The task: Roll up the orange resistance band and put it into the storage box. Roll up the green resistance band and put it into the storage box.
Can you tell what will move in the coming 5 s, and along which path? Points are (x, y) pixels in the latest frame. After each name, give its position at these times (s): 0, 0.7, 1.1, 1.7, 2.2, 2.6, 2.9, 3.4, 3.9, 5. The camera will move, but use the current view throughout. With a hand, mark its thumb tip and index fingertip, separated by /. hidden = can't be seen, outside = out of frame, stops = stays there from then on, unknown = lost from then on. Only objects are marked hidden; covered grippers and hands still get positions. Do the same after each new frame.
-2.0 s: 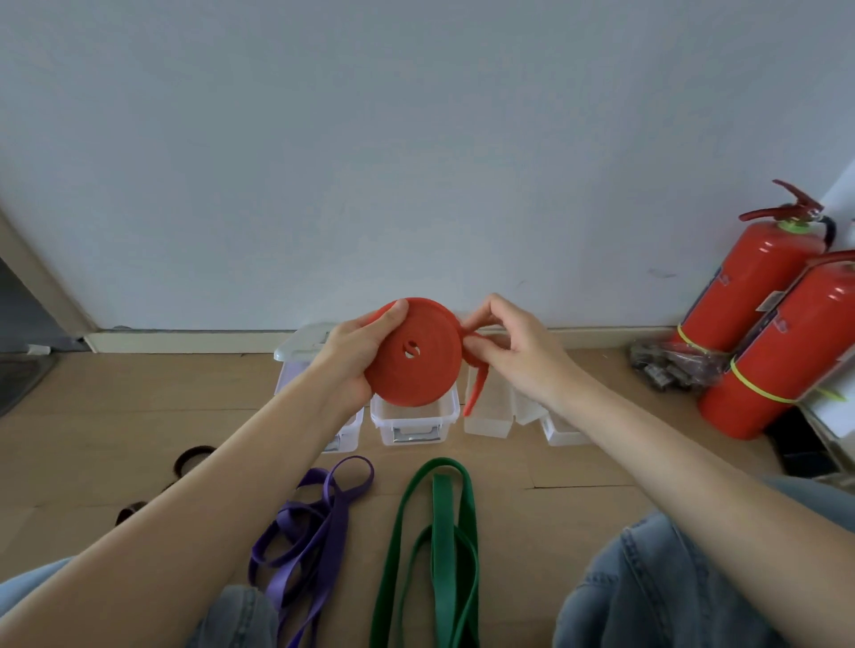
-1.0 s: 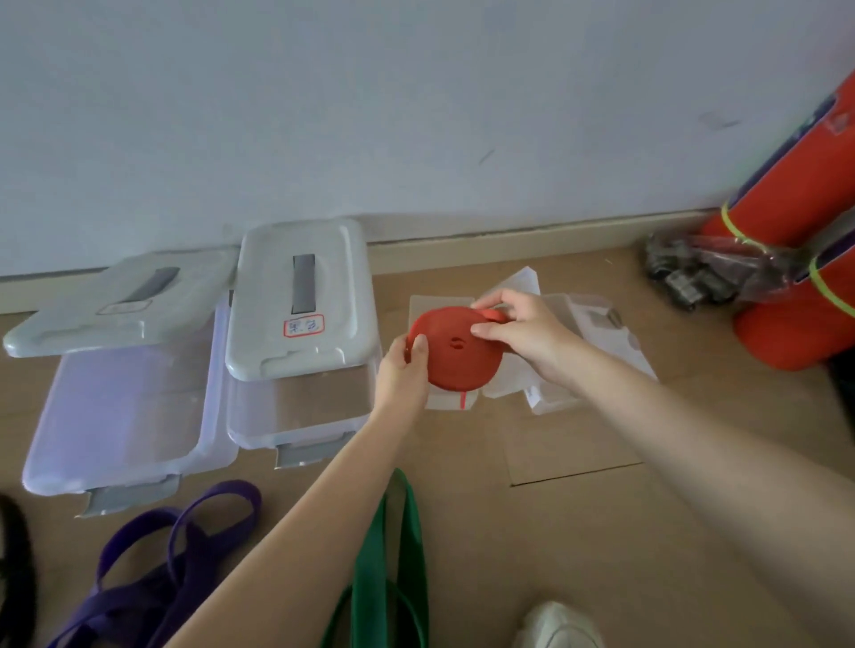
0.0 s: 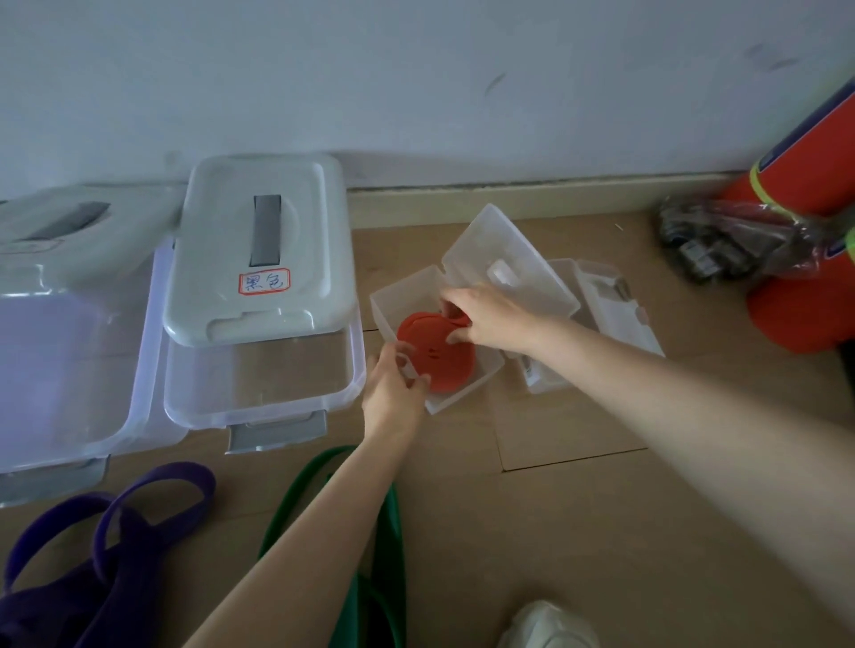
orange resistance band: (436, 351) (442, 347) (444, 353) (437, 347) (439, 347) (448, 356) (444, 355) (445, 356) (432, 392) (432, 392)
green resistance band: (371, 568) (371, 568) (371, 568) (371, 568) (371, 568) (371, 568) (371, 568) (371, 568) (371, 568) outside
left hand: (426, 370)/(418, 349) (410, 351)/(410, 308) (409, 351)/(411, 304) (423, 368)/(416, 323) (404, 335)/(392, 286) (421, 337)/(424, 305) (412, 334)/(414, 307) (412, 346)/(413, 298) (389, 444)/(404, 406) outside
right hand: (445, 343)/(446, 321) (449, 328)/(442, 302) (467, 317)/(455, 309) (475, 329)/(450, 303) (450, 322)/(437, 311) (462, 327)/(437, 309) (455, 321)/(435, 304) (450, 320)/(423, 293) (459, 385)/(431, 362) unknown

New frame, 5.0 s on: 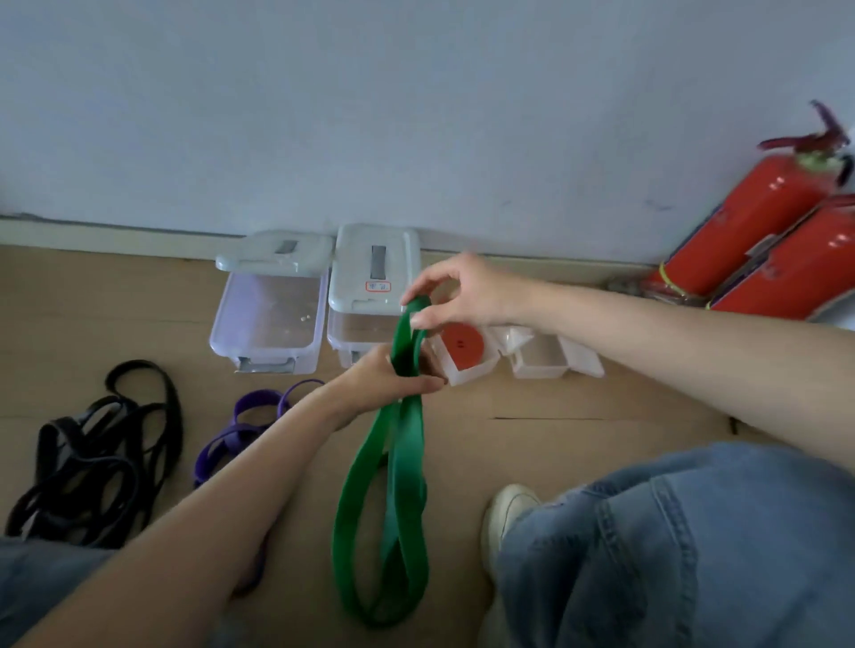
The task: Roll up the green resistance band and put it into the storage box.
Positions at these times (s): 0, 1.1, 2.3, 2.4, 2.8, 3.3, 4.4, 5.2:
green resistance band: (398, 461) (365, 405) (366, 415) (387, 406) (420, 372) (491, 365) (425, 418) (480, 413)
left hand: (445, 382)/(445, 372) (388, 279)/(381, 283) (402, 362)/(407, 367) (386, 382)/(391, 395) (393, 297)/(405, 296) (382, 327)/(381, 351) (407, 314)/(405, 315) (374, 306)/(378, 303)
right hand: (410, 324)/(399, 307) (493, 329)/(507, 314) (433, 322)/(438, 307) (476, 269)/(474, 254) (421, 381)/(412, 311) (483, 263)/(481, 264) (402, 390)/(406, 327) (467, 319)/(461, 272)

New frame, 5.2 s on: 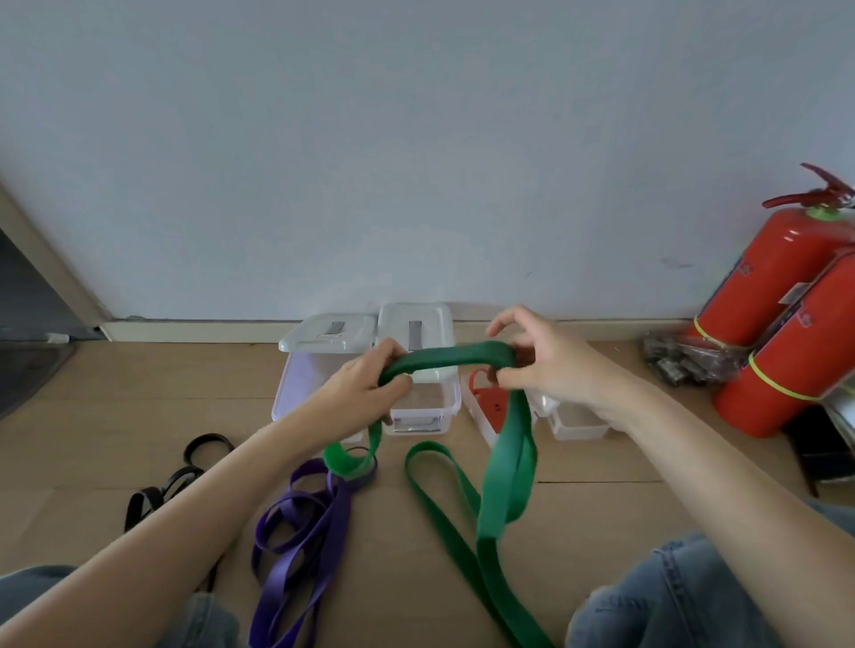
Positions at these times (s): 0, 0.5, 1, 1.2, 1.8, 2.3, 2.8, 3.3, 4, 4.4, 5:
green resistance band: (508, 468) (514, 485) (504, 506) (519, 518) (493, 502) (471, 499) (469, 473) (449, 425) (444, 396) (434, 354) (430, 341)
left hand: (409, 376)/(413, 373) (420, 398)/(428, 386) (443, 379)/(438, 377) (428, 335)/(446, 364) (444, 377)/(460, 377) (409, 352)/(425, 360) (439, 460)/(452, 442) (416, 350)/(435, 344) (433, 386)/(435, 364) (423, 349)/(434, 333) (419, 355)/(426, 328)
right hand: (487, 382)/(479, 344) (472, 373)/(438, 351) (433, 371)/(422, 358) (445, 362)/(451, 348) (448, 341)/(448, 338) (407, 403)/(426, 357) (434, 445)/(420, 418) (427, 382)/(446, 352) (437, 376)/(449, 343) (435, 350)/(454, 328) (444, 352)/(455, 325)

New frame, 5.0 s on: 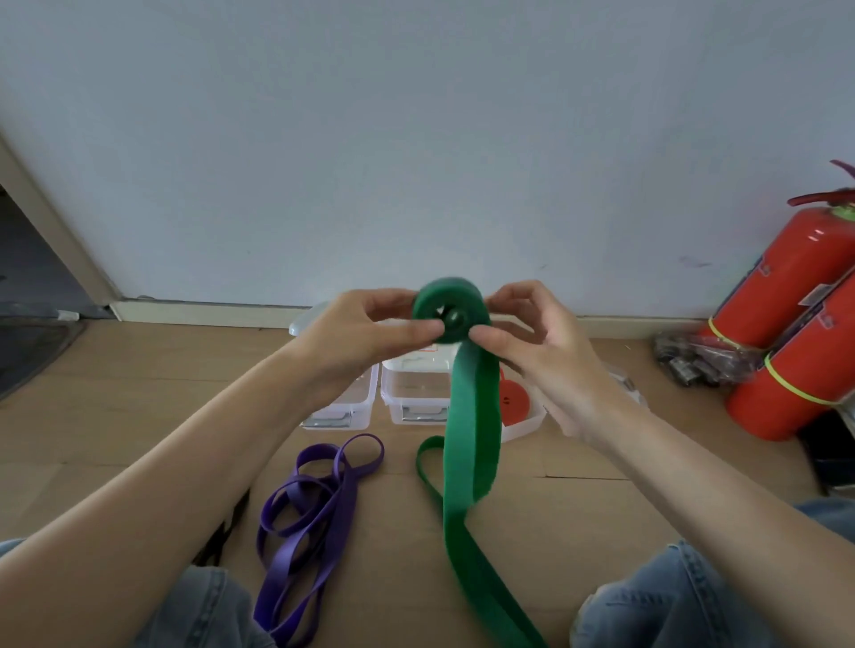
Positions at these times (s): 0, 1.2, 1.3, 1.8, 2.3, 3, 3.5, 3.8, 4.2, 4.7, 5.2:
green resistance band: (454, 321) (444, 290) (443, 292) (450, 291) (438, 287) (436, 361) (437, 329) (434, 286) (471, 311) (453, 326) (463, 332)
left hand: (443, 333)/(449, 308) (429, 285)/(442, 279) (428, 285)/(441, 276) (447, 298)/(454, 282) (426, 279)/(436, 271) (460, 346)/(455, 333) (450, 305)/(452, 292) (417, 261)/(437, 264) (447, 320)/(449, 285) (450, 320)/(442, 298) (443, 323)/(446, 279)
right hand: (468, 332)/(480, 305) (462, 316)/(473, 302) (474, 307)/(477, 295) (468, 306)/(487, 289) (471, 311)/(480, 278) (454, 368)/(461, 323) (458, 319)/(476, 295) (467, 307)/(485, 291) (478, 300)/(480, 268) (466, 315)/(480, 284) (469, 315)/(454, 281)

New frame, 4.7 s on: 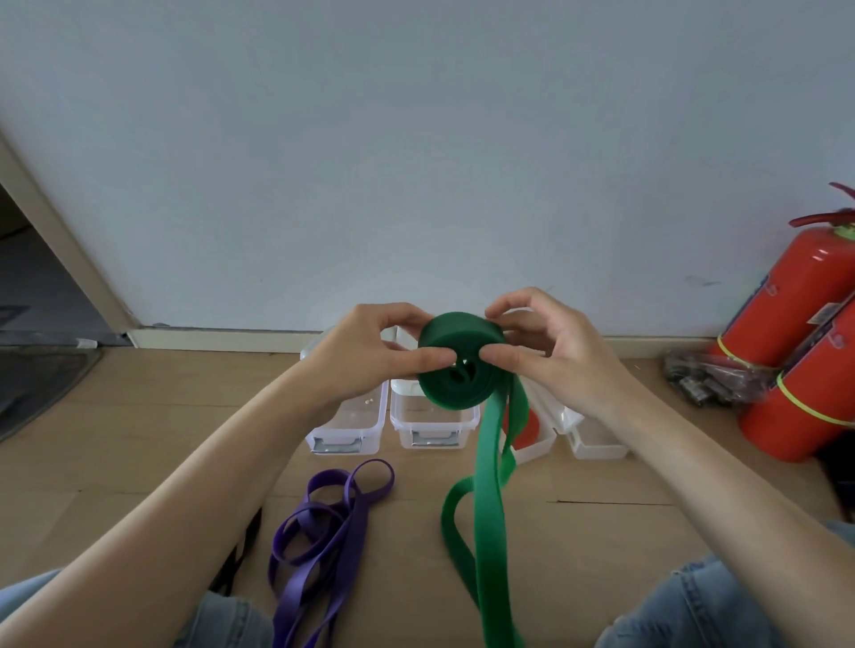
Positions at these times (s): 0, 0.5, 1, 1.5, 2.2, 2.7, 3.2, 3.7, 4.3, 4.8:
green resistance band: (462, 361) (472, 366) (443, 340) (461, 387) (457, 345) (429, 321) (443, 388) (458, 370) (450, 367) (450, 399)
left hand: (459, 355)/(451, 333) (452, 358)/(454, 314) (438, 339)/(429, 322) (456, 385)/(458, 353) (440, 352)/(438, 311) (412, 280)/(436, 284) (464, 347)/(465, 338) (460, 342)/(453, 331) (451, 326)/(448, 318) (459, 359)/(460, 345)
right hand: (475, 351)/(487, 319) (477, 350)/(462, 318) (482, 358)/(498, 316) (468, 371)/(457, 336) (487, 347)/(492, 312) (461, 353)/(478, 321) (459, 377)/(460, 340) (475, 343)/(470, 315) (469, 347)/(476, 302) (464, 356)/(467, 338)

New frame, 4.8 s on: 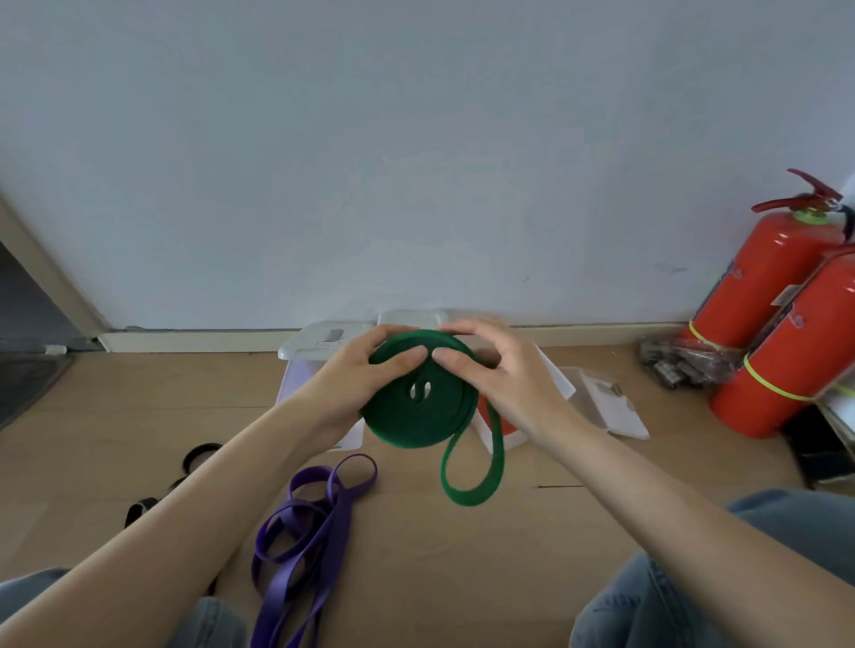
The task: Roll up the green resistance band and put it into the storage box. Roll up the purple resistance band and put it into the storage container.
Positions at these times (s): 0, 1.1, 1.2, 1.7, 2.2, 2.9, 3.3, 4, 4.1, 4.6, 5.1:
green resistance band: (419, 389) (448, 370) (472, 358) (602, 382) (629, 441) (611, 418) (598, 428) (595, 422) stops
small clear box with flap lid: (597, 402) (597, 402) (597, 402) (597, 402) (593, 398) (610, 420) stops
left hand: (428, 349)/(429, 335) (430, 328)/(448, 346) (454, 322)/(472, 339) (564, 373)/(566, 382) (583, 449)/(589, 423) (578, 454)/(592, 435) (570, 450)/(593, 437) (558, 459)/(579, 429) (555, 460)/(574, 435) (489, 464)/(496, 437) (329, 537)/(310, 507)
right hand: (431, 345)/(434, 328) (432, 435)/(466, 321) (456, 399)/(490, 313) (593, 397)/(603, 370) (615, 455)/(640, 437) (604, 415)/(630, 413) (584, 446)/(618, 426) (596, 456)/(605, 450) (605, 467)/(601, 459) (536, 440)/(533, 427) (391, 491)/(383, 468)

